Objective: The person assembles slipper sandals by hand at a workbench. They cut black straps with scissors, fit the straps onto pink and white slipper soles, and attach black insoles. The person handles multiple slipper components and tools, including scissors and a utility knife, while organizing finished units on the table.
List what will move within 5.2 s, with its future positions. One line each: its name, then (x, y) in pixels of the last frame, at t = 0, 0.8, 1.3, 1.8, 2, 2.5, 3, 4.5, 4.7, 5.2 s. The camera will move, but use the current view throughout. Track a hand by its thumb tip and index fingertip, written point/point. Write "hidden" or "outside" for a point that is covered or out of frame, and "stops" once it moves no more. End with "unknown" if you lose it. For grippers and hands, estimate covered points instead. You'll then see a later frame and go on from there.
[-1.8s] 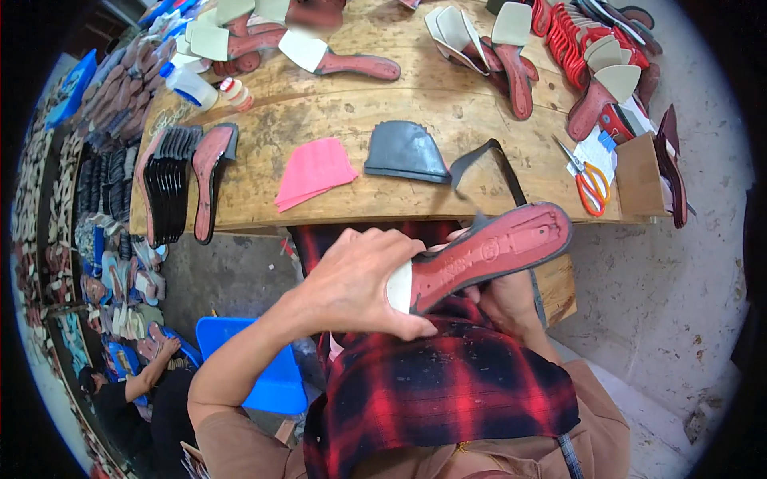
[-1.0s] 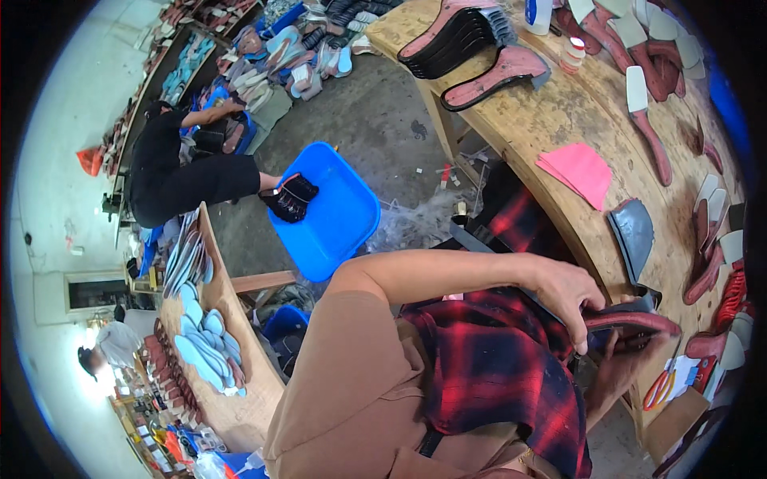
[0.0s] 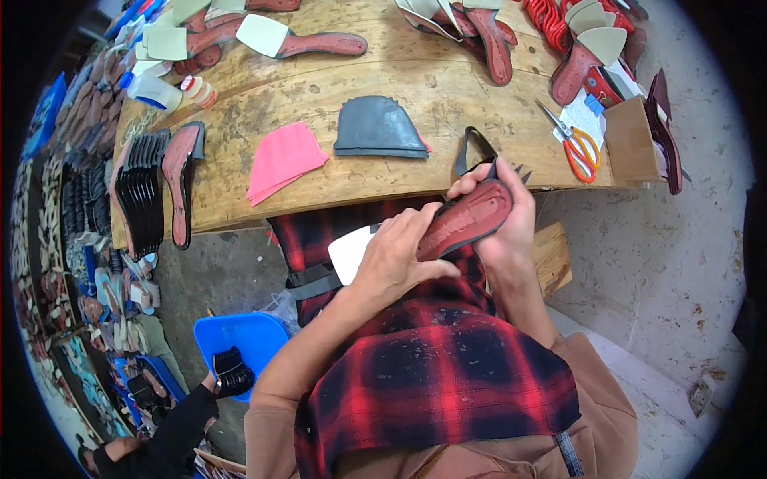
red insole with white toe pad: (431, 239) (399, 211) (339, 230) (423, 187) (402, 199) (425, 209) (447, 190) (182, 171) (410, 174) (439, 209)
long black strap: (473, 138) (468, 133) (525, 172) (464, 77) (463, 146) (471, 196) (483, 151) (445, 70) (489, 124) (507, 118)
small black thread snips: (520, 177) (490, 156) (560, 186) hidden hidden hidden hidden hidden hidden (498, 177)
left hand: (445, 267)/(434, 204) (437, 259)/(403, 167) (392, 244)/(367, 170) (427, 93)/(404, 67) (390, 86)/(393, 76) (398, 121)/(402, 109) (369, 161)/(363, 154) (244, 217)/(291, 170) (435, 261)/(414, 202) (465, 266)/(436, 196)
right hand: (506, 159)/(481, 173) (474, 126)/(428, 114) (523, 169)/(494, 178) (460, 74)/(443, 69) (453, 151)/(433, 135) (432, 253)/(444, 181) (450, 266)/(493, 130) (585, 50)/(559, 46) (548, 87)/(553, 104) (478, 166)/(460, 176)

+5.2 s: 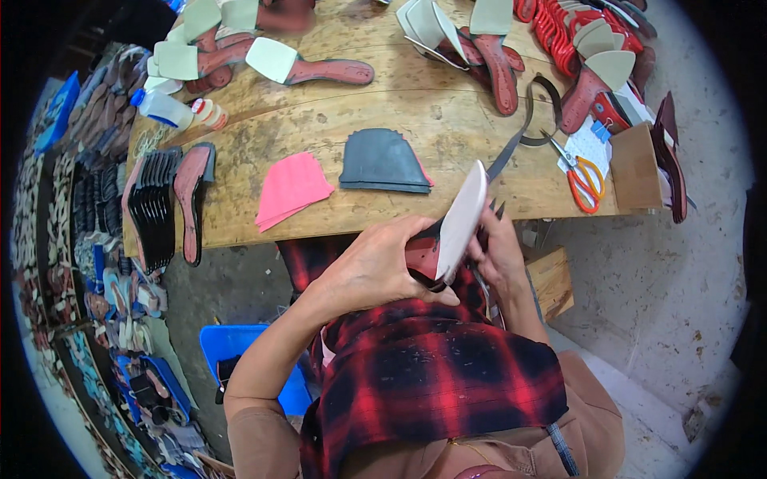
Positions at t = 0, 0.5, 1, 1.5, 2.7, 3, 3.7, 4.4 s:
red insole with white toe pad: (434, 249) (436, 233) (453, 290) (436, 247) (416, 274) (393, 289) (326, 187) (318, 203)
long black strap: (509, 146) (505, 138) (479, 169) (485, 154) (499, 146) stops
small black thread snips: (496, 212) (518, 210) (547, 209) hidden hidden hidden (372, 205) hidden
left hand: (455, 306)/(433, 234) (463, 293)/(437, 229) (437, 320)/(448, 255) (437, 281)/(443, 213) (397, 248)/(402, 264) (377, 286)/(386, 272) (289, 194)/(296, 195) (299, 185)/(334, 161)
right hand: (477, 202)/(459, 210) (459, 242)/(430, 266) (507, 199)/(501, 206) (505, 186)/(482, 200) (450, 236)/(443, 222) (414, 243)/(404, 228) (344, 209)/(355, 222) (337, 191)/(343, 204)

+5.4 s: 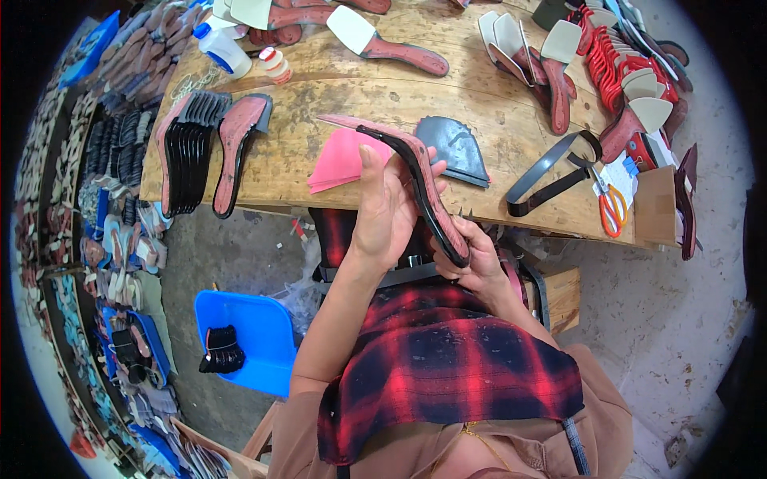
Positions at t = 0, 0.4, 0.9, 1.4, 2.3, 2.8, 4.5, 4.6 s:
red insole with white toe pad: (413, 168) (407, 173) (378, 205) (371, 215) (456, 206) (433, 202) (346, 210) (363, 217)
black toe cover piece: (453, 147) (453, 147) (453, 147) (453, 147) (447, 142) (469, 140) (450, 186) (449, 186)
small black thread snips: hidden (460, 227) (454, 195) (447, 168) hidden hidden (493, 199) (489, 199)
left hand: (351, 152)/(424, 144) (383, 148)/(427, 152) (348, 163)/(370, 148) (373, 228)/(374, 215) (449, 226)/(443, 202) (448, 226)/(445, 206) (361, 214)/(356, 196) (372, 223)/(368, 205)
right hand: (457, 215)/(442, 233) (450, 219)/(429, 235) (406, 235)/(416, 245) (447, 172)/(444, 152) (455, 138)/(456, 137) (470, 214)/(473, 209) (467, 189)/(462, 193) (468, 189)/(462, 191)

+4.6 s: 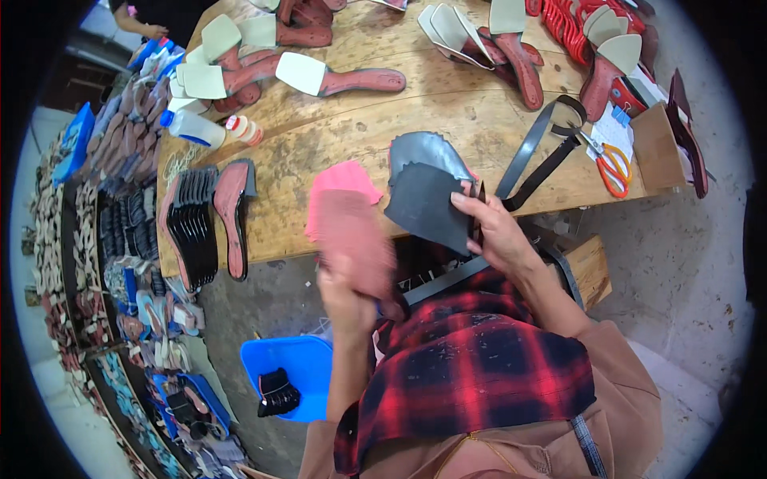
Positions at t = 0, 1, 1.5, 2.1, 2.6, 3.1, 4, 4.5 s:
red insole with white toe pad: (360, 254) (416, 252) (419, 255) (264, 375) (337, 322) (401, 277) (414, 262) (406, 262)
black toe cover piece: (429, 206) (422, 224) (414, 230) (340, 205) (322, 260) (349, 256) (418, 226) (413, 232)
small black thread snips: (477, 204) (472, 225) hidden hidden hidden hidden (473, 236) (456, 231)
left hand: (368, 259)/(362, 240) (417, 256)/(414, 238) (422, 262)/(416, 250) (261, 415)/(279, 399) (347, 339)/(350, 307) (395, 318)/(399, 296) (416, 280)/(418, 263) (415, 260)/(404, 236)
right hand: (452, 200)/(448, 203) (456, 208)/(443, 225) (447, 214)/(440, 212) (363, 224)/(364, 197) (375, 226)/(358, 226) (402, 227)/(386, 221) (457, 212)/(441, 230) (437, 224)/(436, 239)

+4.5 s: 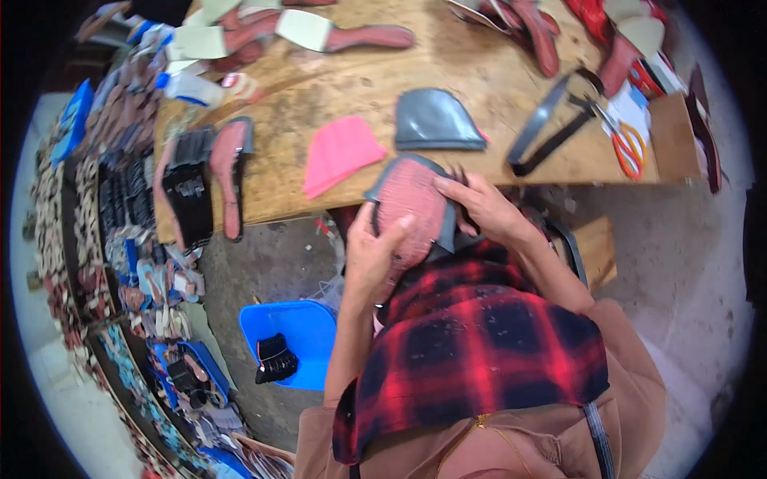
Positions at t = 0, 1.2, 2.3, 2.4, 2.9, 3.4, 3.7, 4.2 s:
red insole with white toe pad: (405, 222) (230, 159) (228, 170) stops
red insole with white toe pad: (343, 37) (343, 37) (449, 175) (447, 180) (454, 166) (468, 178) (470, 144) (488, 194)
long black strap: (543, 114) (543, 114) (560, 110) (557, 114) (563, 107) (560, 106) (588, 169) (554, 92)
black toe cover piece: (413, 189) (245, 135) stops
small black thread snips: (459, 189) (587, 111) (514, 135) (510, 140) hidden hidden hidden hidden
left hand: (414, 217)/(403, 193) (278, 136)/(245, 124) (409, 116)/(421, 112) (409, 121)/(419, 116) (439, 118)/(426, 109) (448, 214)/(479, 134) (481, 195)/(473, 198) (480, 268)/(461, 190)
right hand: (440, 181)/(437, 197) (584, 121)/(591, 123) (486, 119)/(487, 121) (486, 122)/(489, 124) (492, 131)/(490, 130) (533, 129)/(524, 125) (606, 120)/(603, 114) (519, 166)/(514, 166)

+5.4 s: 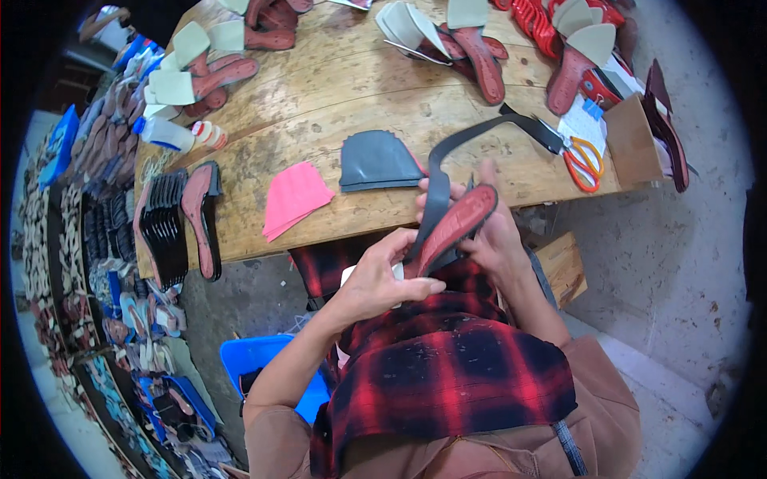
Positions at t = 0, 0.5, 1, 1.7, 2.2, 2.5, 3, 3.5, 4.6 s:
red insole with white toe pad: (429, 251) (431, 259) (442, 281) (407, 237) (381, 221) (424, 144) (420, 231) (467, 215) (467, 194)
long black strap: (461, 137) (485, 144) (460, 141) (474, 141) (525, 177) (524, 133) (496, 185) (498, 145) (485, 138)
small black thread snips: (475, 225) (509, 204) (508, 186) (504, 148) (555, 248) hidden hidden hidden hidden
left hand: (440, 291)/(433, 243) (450, 289)/(437, 236) (424, 285)/(413, 285) (453, 278)/(431, 191) (428, 235)/(408, 167) (468, 141)/(424, 89) (399, 126)/(395, 112) (422, 147)/(432, 141) (467, 226)/(475, 162)
right hand: (483, 168)/(434, 183) (494, 193)/(475, 201) (492, 191)/(476, 207) (484, 127)/(444, 134) (524, 225)/(498, 224) (468, 139)/(465, 123) (454, 227)/(444, 215) (425, 280)/(499, 185) (500, 135)/(492, 149)

